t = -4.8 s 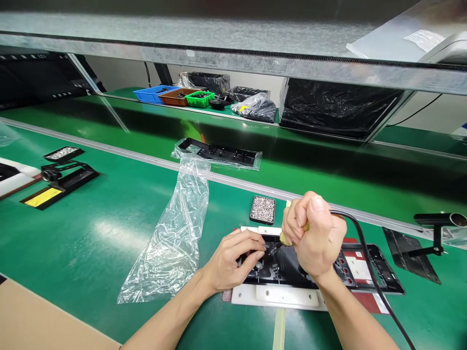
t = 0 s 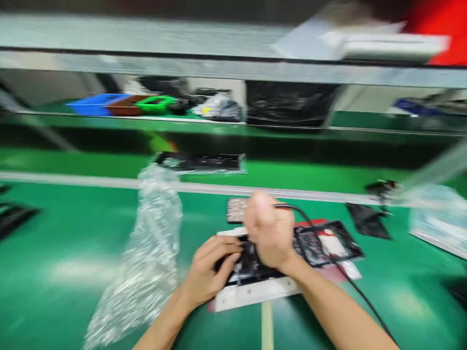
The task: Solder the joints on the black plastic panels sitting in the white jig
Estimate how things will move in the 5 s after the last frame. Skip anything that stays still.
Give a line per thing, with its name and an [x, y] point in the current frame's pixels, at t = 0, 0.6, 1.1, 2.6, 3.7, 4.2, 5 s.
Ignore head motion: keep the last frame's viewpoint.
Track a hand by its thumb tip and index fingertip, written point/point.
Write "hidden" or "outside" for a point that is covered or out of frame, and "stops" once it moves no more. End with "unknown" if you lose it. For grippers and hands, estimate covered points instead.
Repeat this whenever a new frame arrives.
left hand: [248, 255]/[253, 249] [249, 249]/[254, 247] [250, 248]/[255, 248] [254, 244]/[258, 245] stops

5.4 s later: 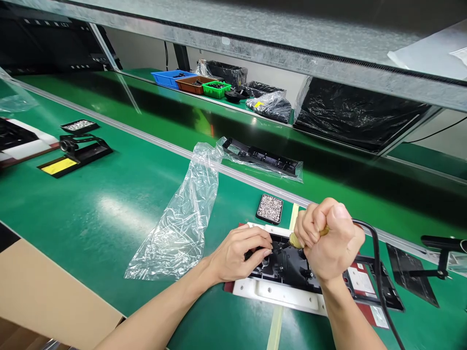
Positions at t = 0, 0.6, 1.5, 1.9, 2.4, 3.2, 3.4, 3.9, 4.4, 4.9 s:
yellow-handled corded soldering iron: [303, 236] [303, 237] [303, 237] [302, 237] [302, 236] [298, 236] stops
left hand: [269, 250]/[272, 252] [270, 250]/[273, 252] [270, 249]/[273, 251] [269, 249]/[273, 251] [269, 248]/[273, 251] [265, 249]/[270, 251] stops
right hand: [332, 200]/[321, 232] [331, 201]/[324, 234] [330, 200]/[321, 232] [328, 201]/[321, 233] [328, 201]/[321, 233] [323, 202]/[313, 232] [319, 205]/[307, 233] [314, 204]/[303, 233] [316, 205]/[306, 235] [319, 205]/[309, 236]

